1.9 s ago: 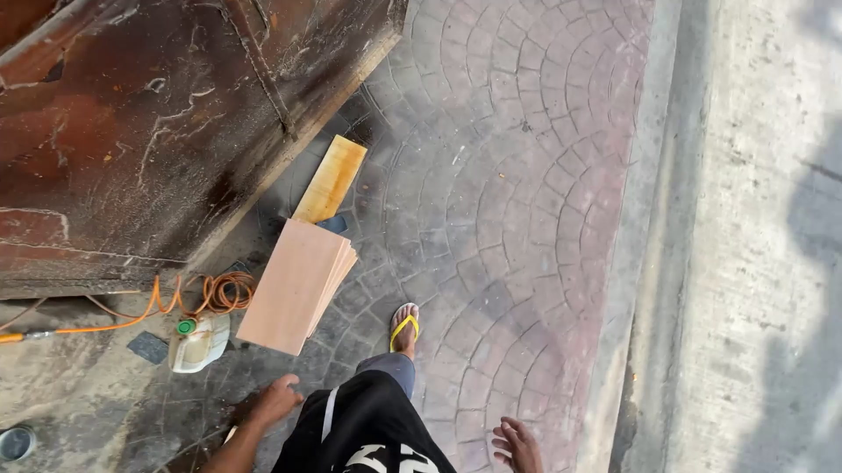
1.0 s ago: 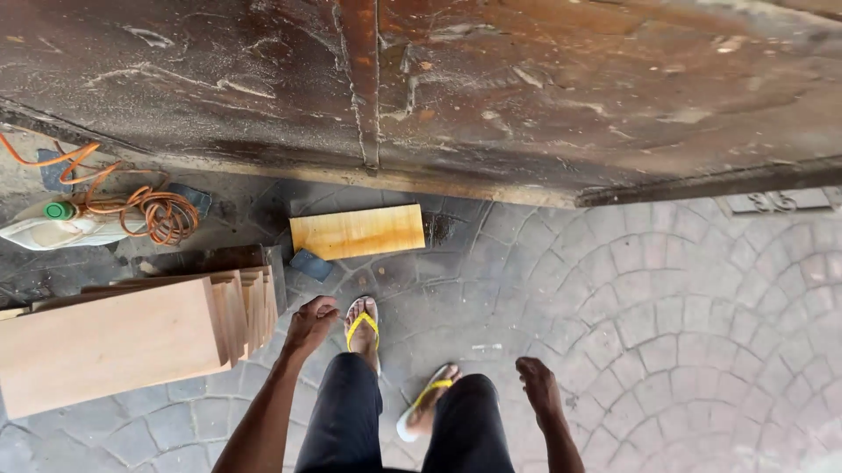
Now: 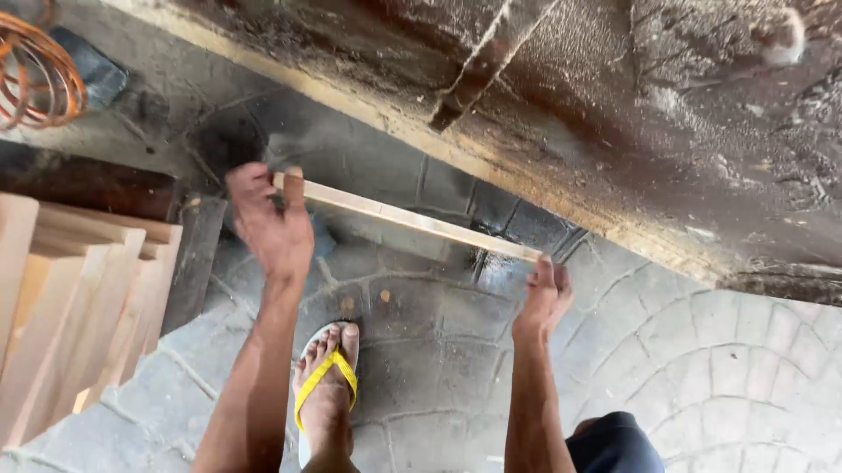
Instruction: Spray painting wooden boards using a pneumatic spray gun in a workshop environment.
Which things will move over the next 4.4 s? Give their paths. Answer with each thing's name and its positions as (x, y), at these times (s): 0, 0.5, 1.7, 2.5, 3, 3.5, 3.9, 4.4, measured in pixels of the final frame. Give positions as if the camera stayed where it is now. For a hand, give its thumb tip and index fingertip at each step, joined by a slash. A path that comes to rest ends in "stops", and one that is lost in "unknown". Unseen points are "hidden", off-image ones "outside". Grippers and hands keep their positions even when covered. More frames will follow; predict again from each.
thin pale yellow plywood panel: (410, 219) (401, 231) (459, 214) (399, 220) (389, 221) (376, 245) stops
dark blue sanding sponge: (321, 242) hidden (323, 241) (232, 350) stops
left hand: (290, 169)/(267, 173) (300, 213)/(276, 196) (306, 235)/(308, 221) (296, 211)/(283, 203) (285, 216)/(271, 210) (292, 260)/(303, 259) (264, 427)/(250, 414) unknown
right hand: (544, 257)/(538, 273) (517, 287)/(513, 296) (573, 259)/(577, 253) (500, 296)/(499, 295) (485, 298)/(483, 295) (517, 285)/(513, 277) (394, 286)/(394, 283) (101, 342)/(125, 208)

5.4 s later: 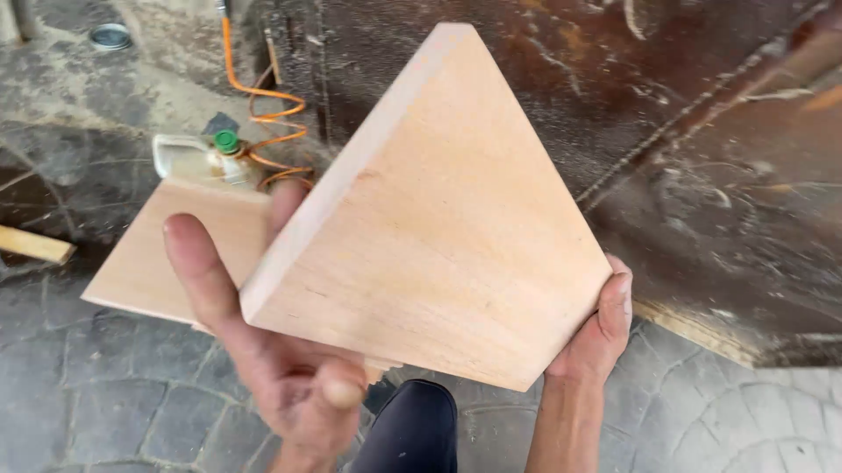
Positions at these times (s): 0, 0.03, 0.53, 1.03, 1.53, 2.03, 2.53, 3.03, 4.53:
thick pinkish wooden board: (441, 230) (461, 240) (567, 289) (609, 314) (620, 377) (571, 443) (580, 450) (579, 428) (532, 275)
left hand: (344, 376)/(210, 225) (410, 400)/(243, 227) (541, 290)/(541, 252) (652, 252)/(596, 163) (619, 337)/(595, 312) (582, 410)/(638, 445) outside outside (536, 442)/(540, 420)
right hand: (622, 280)/(594, 266) (640, 291)/(608, 279) (620, 325)/(661, 293) (664, 367)/(657, 332) (659, 419)/(683, 444) outside (723, 361)/(755, 309) (649, 398)/(711, 318) (546, 258)/(571, 237)

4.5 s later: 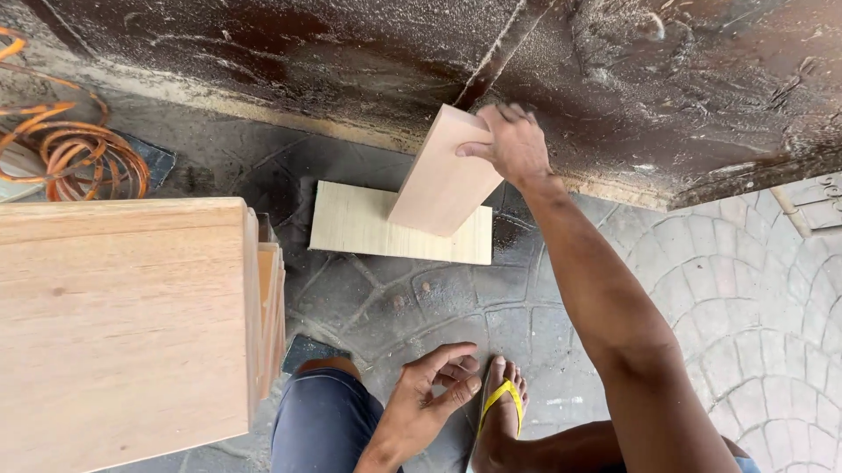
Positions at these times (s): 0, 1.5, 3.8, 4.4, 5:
thick pinkish wooden board: (447, 173) (444, 159) hidden (490, 175) (490, 175)
yellow spray gun with metal cup: hidden hidden hidden outside (821, 98)
orange coiled air hose: (82, 160) (82, 160) (83, 110) (145, 181) (277, 203)
left hand: (478, 380)/(479, 352) (440, 369)/(439, 389) outside outside unknown
right hand: (456, 153)/(480, 119) (351, 139)/(334, 90) outside outside (774, 237)/outside

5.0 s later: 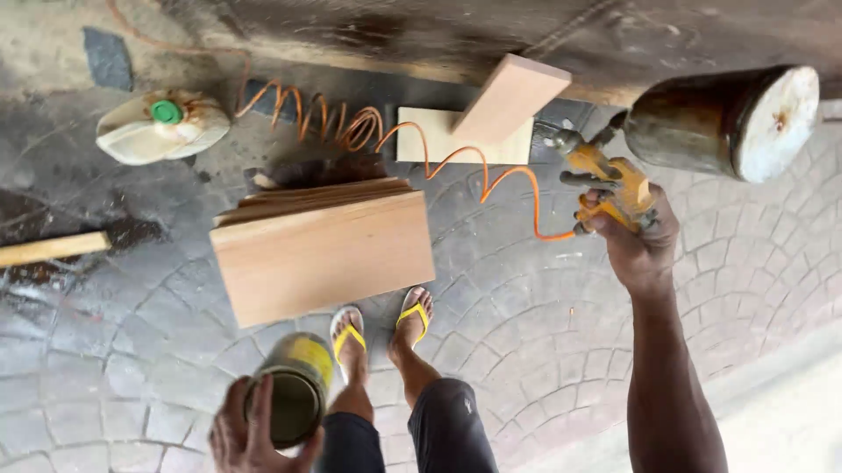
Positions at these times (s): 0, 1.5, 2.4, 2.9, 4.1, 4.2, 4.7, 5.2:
yellow spray gun with metal cup: (618, 177) (613, 276) (576, 282) (586, 279) (548, 257) stops
green and yellow lacquer can: (289, 388) (555, 210) (570, 213) (570, 213) (615, 212) stops
round metal spray cup lid: (779, 124) (654, 288) (600, 253) (502, 239) stops
orange coiled air hose: (362, 129) (454, 196) (520, 315) (423, 198) (415, 200) stops
left hand: (316, 420)/(264, 378) (548, 231)/(573, 188) (616, 249)/(611, 243) (523, 226)/(516, 193) (606, 232)/(621, 235) (604, 232)/(620, 237) stops
right hand: (595, 219)/(620, 197) (600, 277)/(608, 271) (566, 286)/(575, 275) (572, 284)/(578, 275) (546, 269)/(547, 253) stops

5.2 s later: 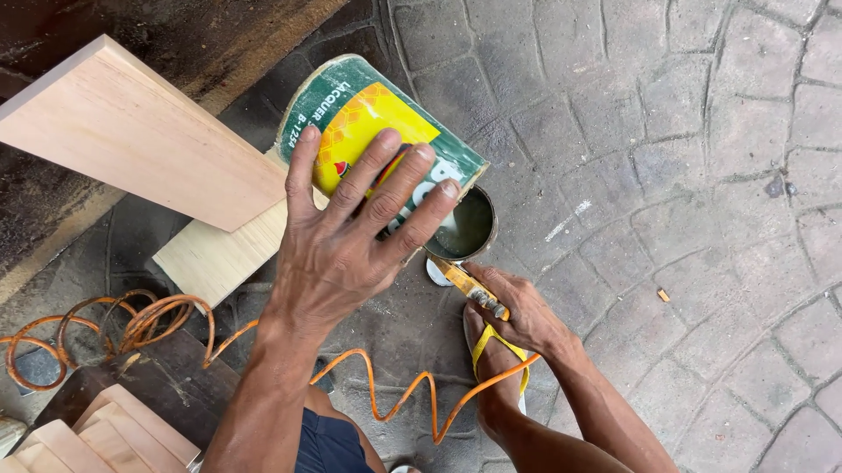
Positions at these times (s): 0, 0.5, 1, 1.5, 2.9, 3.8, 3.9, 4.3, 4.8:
yellow spray gun with metal cup: (464, 277) (507, 256) (546, 284) (540, 290) (474, 291) (463, 289) (466, 295) (460, 300) (491, 291)
green and yellow lacquer can: (379, 142) (399, 70) (417, 62) stops
round metal spray cup lid: (438, 271) (438, 271) (438, 271) (459, 263) (455, 221) (445, 223) (446, 227) (436, 234) (593, 221)
orange coiled air hose: (217, 348) (229, 319) (248, 307) (243, 325) (236, 330) (232, 330) (235, 328) (227, 332) (205, 350)
left hand: (430, 207)/(452, 186) (427, 114)/(354, 42) (432, 156)/(406, 115) (457, 282)/(478, 232) (469, 262)/(472, 168) (469, 239)/(466, 172) (467, 245)/(472, 178) (446, 266)/(463, 188) (355, 282)/(386, 248)
right hand: (470, 303)/(462, 265) (499, 288)/(499, 252) (534, 307)/(536, 275) (533, 319)/(536, 280) (476, 301)/(465, 278) (468, 304)/(453, 268) (467, 306)/(465, 298) (481, 308)/(460, 300) (471, 338)/(463, 303)

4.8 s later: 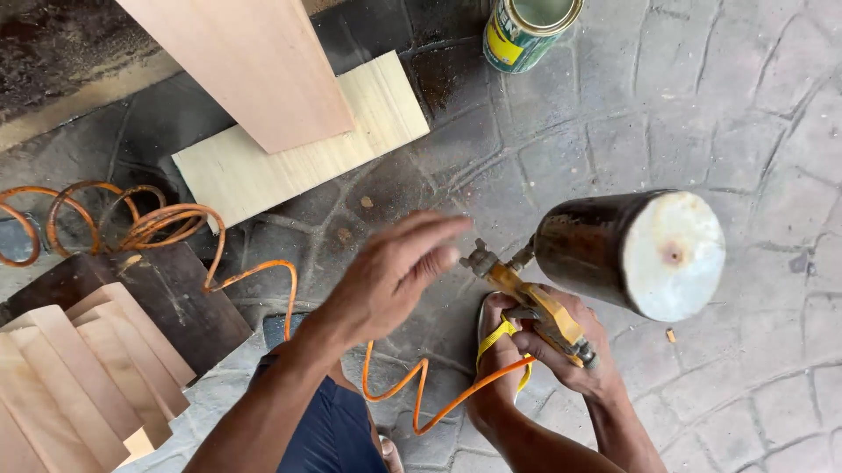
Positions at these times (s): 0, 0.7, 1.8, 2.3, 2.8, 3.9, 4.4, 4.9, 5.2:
yellow spray gun with metal cup: (546, 296) (542, 321) (676, 354) (662, 320) outside (412, 28) (400, 158) (370, 26) (346, 136)
round metal spray cup lid: (674, 255) (688, 258) hidden hidden hidden hidden (380, 55) (346, 35) (320, 21)
orange coiled air hose: (230, 279) (213, 288) (223, 261) (225, 254) (250, 236) (241, 253) (277, 245) (247, 256) (259, 255)
left hand: (451, 253)/(472, 224) (434, 313)/(450, 280) (572, 347)/(587, 344) (558, 342)/(572, 332) (393, 255)/(408, 232) (352, 273)/(360, 286) (361, 282)/(370, 296) (355, 293)/(371, 294) (360, 317)/(363, 308)
right hand: (514, 338)/(509, 300) (512, 365)/(493, 328) (604, 375)/(592, 337) (598, 358)/(580, 311) (501, 64)/(496, 6) (395, 93)/(398, 59) (382, 194)/(391, 186) (351, 89)/(352, 54) (335, 175)/(342, 178)

